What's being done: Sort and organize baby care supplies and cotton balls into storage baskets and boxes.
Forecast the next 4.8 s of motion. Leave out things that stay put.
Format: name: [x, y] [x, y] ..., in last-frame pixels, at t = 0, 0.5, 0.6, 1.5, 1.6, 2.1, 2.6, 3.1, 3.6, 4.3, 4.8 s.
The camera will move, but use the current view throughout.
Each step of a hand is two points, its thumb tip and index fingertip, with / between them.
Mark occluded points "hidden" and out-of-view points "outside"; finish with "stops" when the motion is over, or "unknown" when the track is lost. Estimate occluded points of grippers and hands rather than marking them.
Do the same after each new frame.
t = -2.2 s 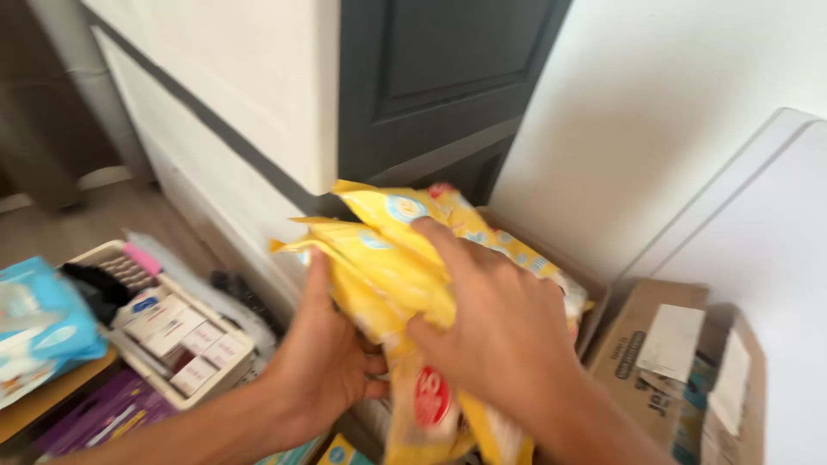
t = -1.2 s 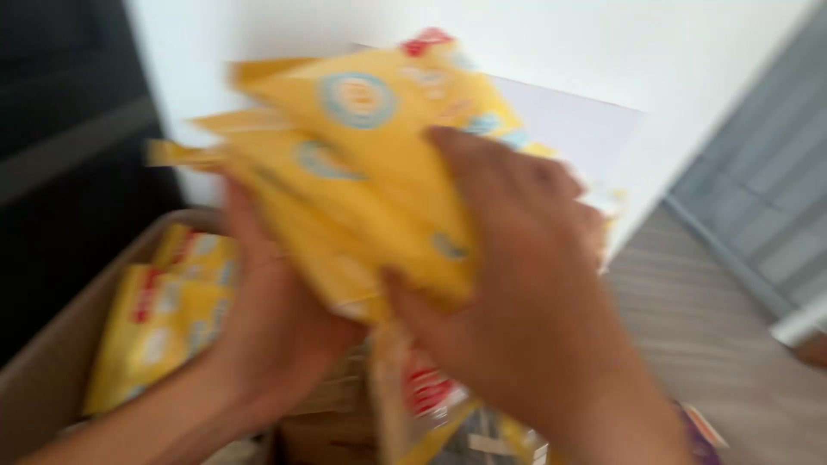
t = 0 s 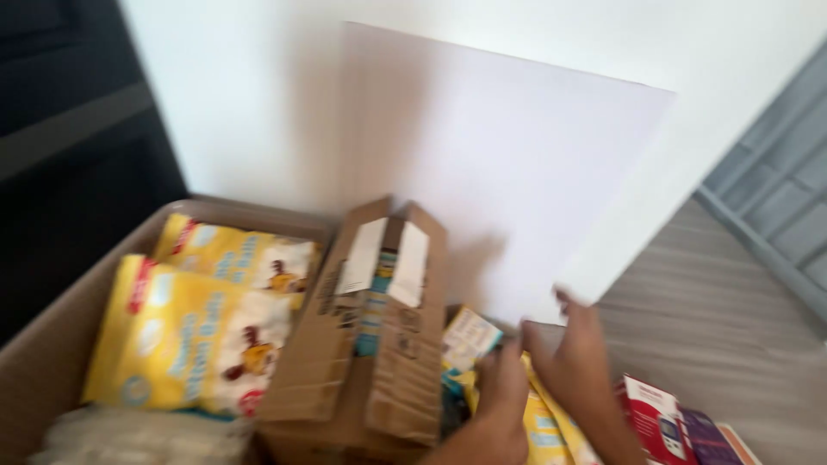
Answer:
yellow cotton ball pack: [194, 342] [194, 342] [194, 342] [204, 355] [211, 349] [216, 355] [182, 342] [302, 173] [555, 315] [502, 358] [492, 354]
yellow cotton ball pack: [243, 256] [243, 256] [243, 256] [226, 268] [233, 269] [244, 274] [196, 263] [340, 139] [616, 268] [550, 327] [542, 299]
yellow cotton ball pack: hidden hidden hidden hidden hidden [285, 309] [208, 304] [337, 163] [589, 300] [533, 353] [520, 319]
left hand: [514, 346]/[509, 368] [186, 224]/[184, 201] [169, 286]/[170, 230] [88, 360]/[120, 306] [105, 353]/[151, 295] [105, 368]/[144, 286] [59, 322]/[98, 267] [151, 78]/outside [541, 261]/[470, 199] [536, 365]/[506, 321] [565, 369]/[541, 328]
right hand: [527, 326]/[560, 289] [239, 269]/[242, 237] [246, 273]/[237, 249] [200, 293]/[224, 280] [200, 301]/[212, 296] [206, 282]/[234, 265] [110, 310]/[134, 237] [291, 135]/[336, 88] [647, 301]/[631, 300] [574, 345]/[545, 368] [638, 383]/[611, 397]

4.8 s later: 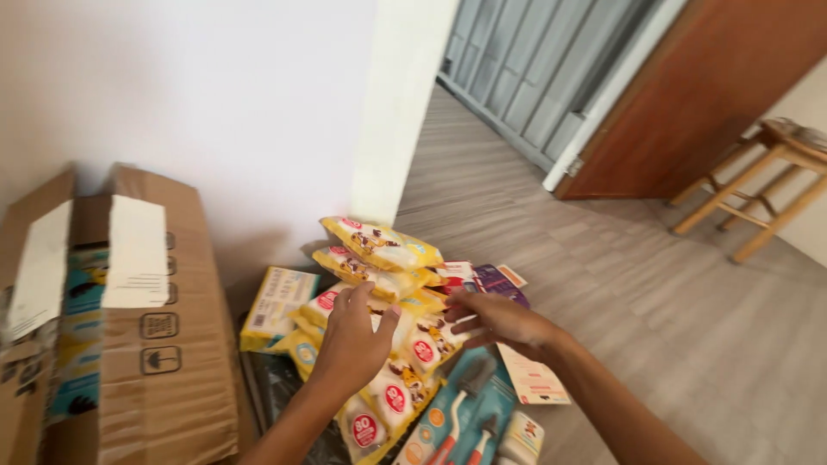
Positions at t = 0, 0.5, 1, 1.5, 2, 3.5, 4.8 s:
flat teal and green box: hidden outside outside outside outside [528, 454] [453, 456]
left hand: [395, 311]/[364, 282] [463, 356]/[458, 336] [453, 306]/[454, 288] [513, 353]/[509, 336] [557, 405]/[550, 394] outside [489, 397]/[477, 374]
right hand: [457, 292]/[446, 311] [551, 357]/[529, 345] [579, 293]/[559, 287] [666, 358]/[643, 348] [736, 443]/[710, 435] unknown

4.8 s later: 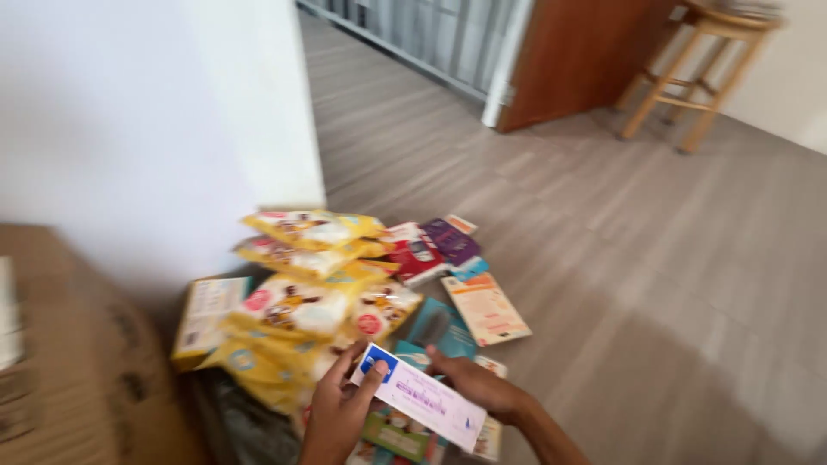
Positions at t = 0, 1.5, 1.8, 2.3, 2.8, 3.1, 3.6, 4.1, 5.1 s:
pink and white Mustela cream box: [419, 397] hidden outside outside outside outside outside outside outside
right hand: [430, 353]/[415, 389] outside outside outside outside outside outside outside outside

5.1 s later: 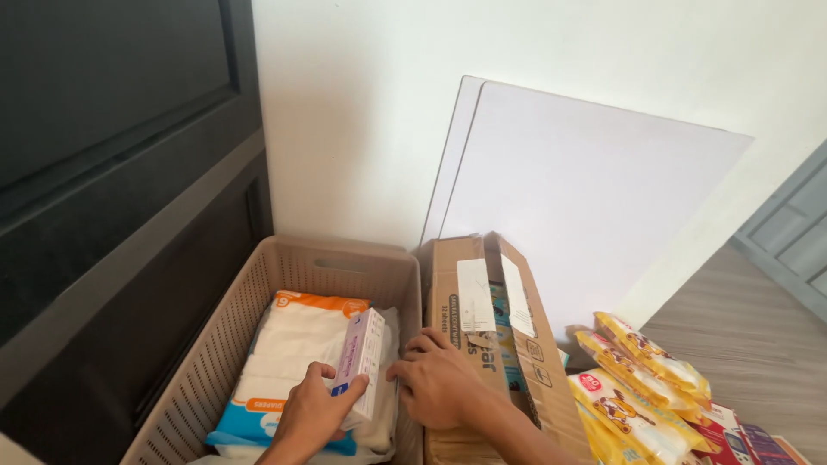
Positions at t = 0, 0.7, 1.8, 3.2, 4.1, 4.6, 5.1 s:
pink and white Mustela cream box: [359, 355] [359, 354] [350, 350] [384, 340] [420, 290] [607, 296] [604, 308]
left hand: [365, 381]/[332, 379] [358, 388]/[325, 368] [360, 381]/[348, 360] [391, 388]/[372, 348] [418, 315]/[405, 294] [612, 310]/[588, 290] [608, 322]/[591, 309]
right hand: [406, 391]/[395, 381] [397, 388]/[386, 385] [394, 390]/[386, 387] [396, 390]/[391, 392] [422, 339]/[428, 274] [634, 331]/[643, 289] [654, 418]/[646, 397]

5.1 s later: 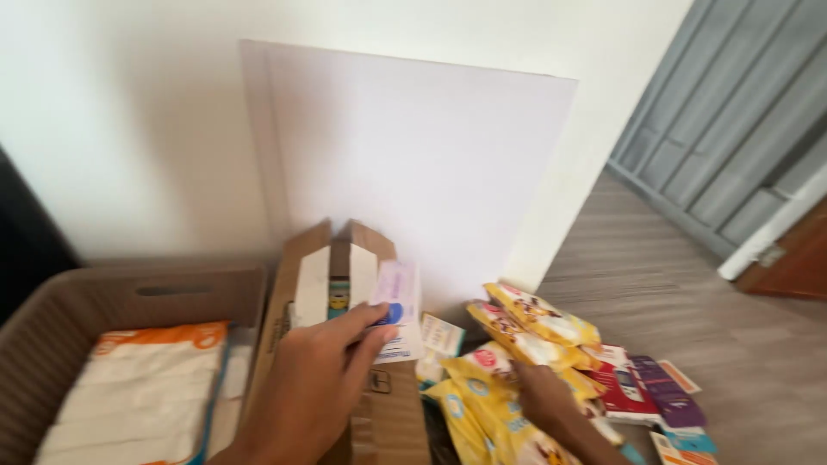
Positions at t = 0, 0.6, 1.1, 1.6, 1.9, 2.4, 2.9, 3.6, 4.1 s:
yellow cotton ball pack: [514, 372] [528, 384] [517, 346] [153, 267] [68, 388] [131, 378] [114, 389] [133, 369] [133, 369]
yellow cotton ball pack: [543, 314] [543, 314] [543, 314] [543, 314] [543, 314] [543, 314] [543, 314] [521, 332] [524, 322]
pink and white Mustela cream box: [397, 310] [332, 341] [318, 319] [195, 403] [218, 386] [283, 372] [297, 375] [320, 346] [320, 346]
left hand: [388, 332]/[382, 314] [299, 408]/[305, 369] [350, 322]/[343, 323] [44, 267]/[75, 255] [25, 386]/outside [111, 380]/[132, 421] [166, 426]/[157, 348] [313, 255]/[310, 249] [468, 292]/[458, 292]
right hand: [522, 390]/[515, 369] [532, 404]/[538, 383] [530, 339]/[547, 311] [189, 339]/[147, 279] [175, 348]/[154, 289] [249, 379]/[228, 326] [242, 377]/[223, 329] [522, 328]/[525, 305] [547, 336]/[550, 339]

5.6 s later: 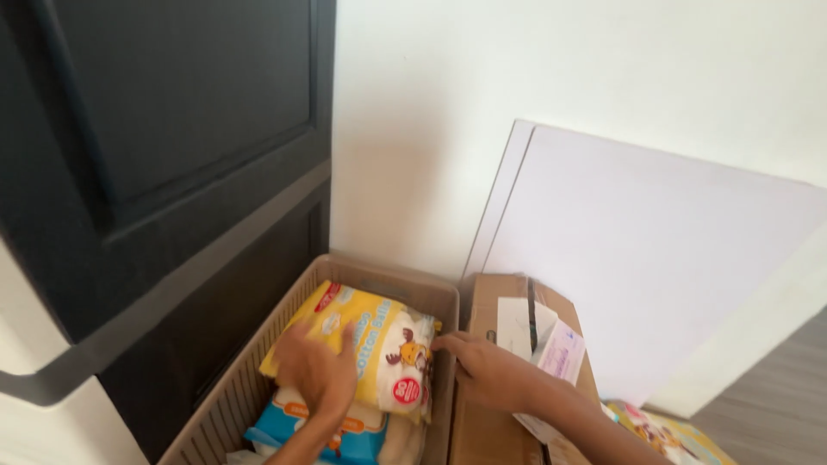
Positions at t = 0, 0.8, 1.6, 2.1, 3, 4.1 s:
yellow cotton ball pack: [359, 342] [331, 328] [331, 328] [331, 328] [331, 328] hidden
yellow cotton ball pack: [691, 455] [691, 455] [724, 451] outside [712, 446] [318, 351]
left hand: [351, 329]/[305, 329] [580, 283]/[565, 266] outside/[710, 450] [766, 438]/[751, 455] [770, 428]/[745, 430] [308, 348]/[294, 352]
right hand: [465, 371]/[436, 346] [720, 443]/[712, 429] outside outside outside [421, 351]/[430, 332]

